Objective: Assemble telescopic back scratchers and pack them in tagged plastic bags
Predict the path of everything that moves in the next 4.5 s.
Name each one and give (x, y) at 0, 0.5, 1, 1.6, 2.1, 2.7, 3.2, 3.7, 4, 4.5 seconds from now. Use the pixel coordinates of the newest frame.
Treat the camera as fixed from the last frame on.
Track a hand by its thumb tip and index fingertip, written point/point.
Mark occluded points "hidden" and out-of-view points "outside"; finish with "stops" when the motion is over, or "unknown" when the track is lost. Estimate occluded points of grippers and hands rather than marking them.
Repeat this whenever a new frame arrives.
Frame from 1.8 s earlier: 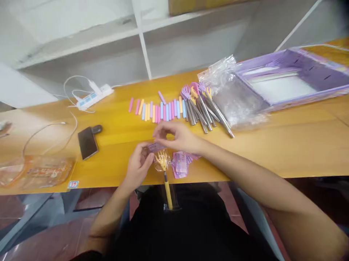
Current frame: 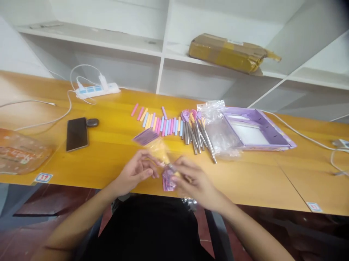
bagged yellow back scratcher with tag: (166, 165) (242, 113) (237, 126) stops
pink handle grip: (135, 110) (135, 110) (135, 110) (135, 110) (134, 110) (131, 103) (150, 176) (156, 177) (158, 178) (155, 182)
telescopic rod with pink claw: hidden hidden hidden hidden (197, 123) (208, 115) (207, 173) (196, 178) (196, 179) (194, 181)
left hand: (153, 168)/(153, 157) (155, 168)/(159, 170) (154, 183)/(160, 186) (128, 113)/(131, 109) (130, 115)/(130, 114) (132, 106)/(130, 109) (151, 181)/(154, 177) (153, 180)/(162, 171) (158, 181)/(165, 177) (158, 184)/(164, 182)
right hand: (173, 175)/(169, 176) (245, 113)/(245, 119) unknown

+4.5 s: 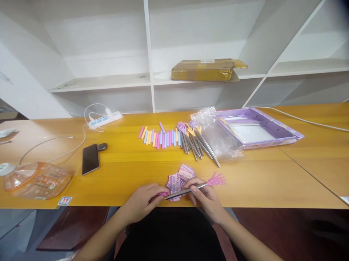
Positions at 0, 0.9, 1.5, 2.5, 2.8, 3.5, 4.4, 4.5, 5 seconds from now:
pink handle grip: (161, 194) (158, 195) (155, 189) (154, 187) (154, 186) (157, 187) (158, 196) (158, 195) (115, 181)
telescopic rod with pink claw: (196, 188) (199, 192) (190, 185) (183, 189) (181, 189) (183, 187) (173, 195) (172, 195) (202, 179)
left hand: (163, 196)/(170, 194) (161, 198)/(165, 196) (161, 194)/(162, 191) (159, 190)/(156, 190) (158, 189)/(156, 189) (159, 191)/(159, 189) (159, 200)/(162, 197) (157, 198)/(160, 195) (111, 181)/(117, 180)
right hand: (191, 185)/(186, 190) (190, 192)/(181, 192) (206, 180)/(198, 182) (187, 191)/(189, 184) (182, 192)/(186, 186) (189, 185)/(187, 173) (183, 195)/(177, 194) (185, 192)/(178, 191) (269, 175)/(271, 176)

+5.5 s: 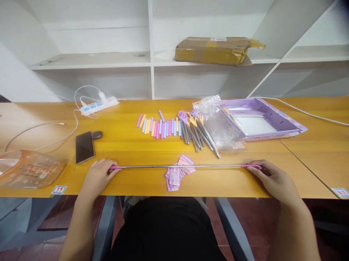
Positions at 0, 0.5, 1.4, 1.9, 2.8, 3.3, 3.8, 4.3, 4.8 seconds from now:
pink handle grip: (113, 167) (114, 165) (158, 168) (158, 167) (105, 157) (107, 166) (108, 167) (112, 152) (145, 165)
telescopic rod with pink claw: (190, 166) (193, 163) (175, 168) (177, 167) (185, 156) (185, 163) (182, 162) (198, 148) (175, 165)
left hand: (120, 168)/(115, 169) (118, 167)/(117, 165) (160, 170)/(159, 167) (159, 168)/(159, 165) (109, 158)/(111, 156) (111, 167)/(112, 167) (107, 168)/(112, 167) (118, 153)/(123, 151) (157, 165)/(161, 164)
right hand: (246, 164)/(246, 165) (253, 163)/(252, 163) (183, 168)/(179, 170) (185, 167)/(179, 168) (242, 158)/(237, 161) (248, 160)/(246, 168) (245, 162)/(247, 168) (265, 148)/(258, 150) (190, 167)/(190, 171)

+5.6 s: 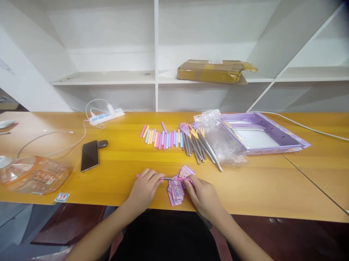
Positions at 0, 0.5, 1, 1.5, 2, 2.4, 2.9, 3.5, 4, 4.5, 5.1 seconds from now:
pink handle grip: (151, 177) (135, 170) (116, 170) (114, 170) (113, 162) (153, 171) (158, 174) (147, 165) (147, 161) (163, 169) (178, 174)
telescopic rod with pink claw: (177, 179) (177, 172) (190, 174) (187, 173) (192, 163) (182, 169) (178, 172) (161, 153) (156, 147) (169, 151) (209, 157)
clear plastic bag: hidden hidden hidden hidden hidden hidden hidden (228, 143) (237, 124) (138, 174) (140, 171)
left hand: (161, 178)/(164, 177) (140, 173)/(148, 172) (113, 171)/(118, 170) (116, 171)/(117, 171) (112, 164)/(117, 163) (152, 171)/(157, 172) (153, 173)/(154, 172) (145, 168)/(149, 163) (145, 168)/(152, 163) (167, 188)/(168, 183) (169, 188)/(164, 195)
right hand: (186, 180)/(187, 186) (204, 174)/(201, 179) (261, 179)/(258, 184) (254, 176)/(254, 184) (261, 163)/(259, 171) (203, 167)/(202, 177) (193, 170)/(192, 179) (227, 141)/(233, 136) (244, 134)/(242, 132) (164, 193)/(160, 183) (196, 163)/(188, 171)

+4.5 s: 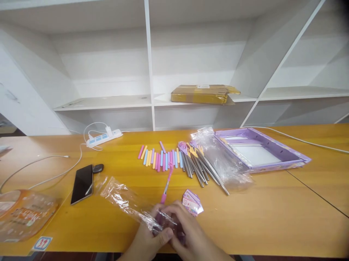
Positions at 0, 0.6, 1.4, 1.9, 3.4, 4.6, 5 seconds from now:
pink handle grip: (164, 199) (181, 205) hidden hidden (169, 218) (163, 212) (169, 219)
telescopic rod with pink claw: (170, 176) (212, 182) (172, 213) (172, 211) (140, 198) (151, 180) (158, 183)
clear plastic bag: (136, 207) (138, 203) (114, 196) (118, 193) (131, 192) (152, 187) (157, 184)
left hand: (169, 225)/(171, 217) (172, 225)/(167, 234) (149, 198)/(150, 203) (158, 207)/(160, 207) (156, 205)/(158, 206) (169, 221)/(169, 230) (174, 231)/(179, 229)
right hand: (167, 231)/(161, 218) (199, 190)/(192, 201) (185, 218)/(181, 215) (189, 218)/(179, 205) (183, 232)/(176, 225) (183, 240)/(180, 239) (182, 239)/(180, 241)

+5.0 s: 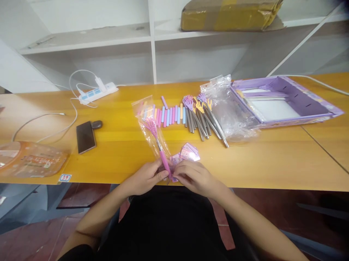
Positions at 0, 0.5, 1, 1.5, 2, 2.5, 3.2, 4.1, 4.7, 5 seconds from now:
pink handle grip: (166, 165) (168, 165) (165, 164) (167, 170) (168, 170) (166, 193) (164, 209) (162, 213) (162, 208) (162, 206)
telescopic rod with pink claw: (156, 136) (152, 142) (146, 142) (150, 149) (153, 148) (169, 156) (163, 176) (164, 176) (161, 172) (160, 170)
clear plastic bag: (155, 138) (150, 142) (146, 143) (148, 147) (151, 146) (167, 167) (164, 187) (163, 190) (162, 186) (162, 184)
pink printed tag card: (190, 152) (190, 152) (190, 152) (190, 152) (190, 152) (190, 152) (189, 153) (157, 146) (164, 139) (167, 136)
left hand: (170, 172)/(174, 171) (176, 186)/(174, 176) (173, 175)/(174, 177) (175, 184)/(177, 181) (172, 175)/(175, 181) (157, 161)/(161, 160) (164, 162)/(159, 150) (166, 167)/(162, 147) (164, 163)/(162, 143) (162, 163)/(158, 144)
right hand: (176, 177)/(174, 178) (177, 174)/(179, 179) (176, 174)/(176, 166) (173, 181)/(179, 181) (176, 176)/(178, 180) (170, 202)/(172, 202) (184, 158)/(188, 149) (169, 149)/(168, 151) (168, 142)/(163, 142) (168, 140)/(166, 143)

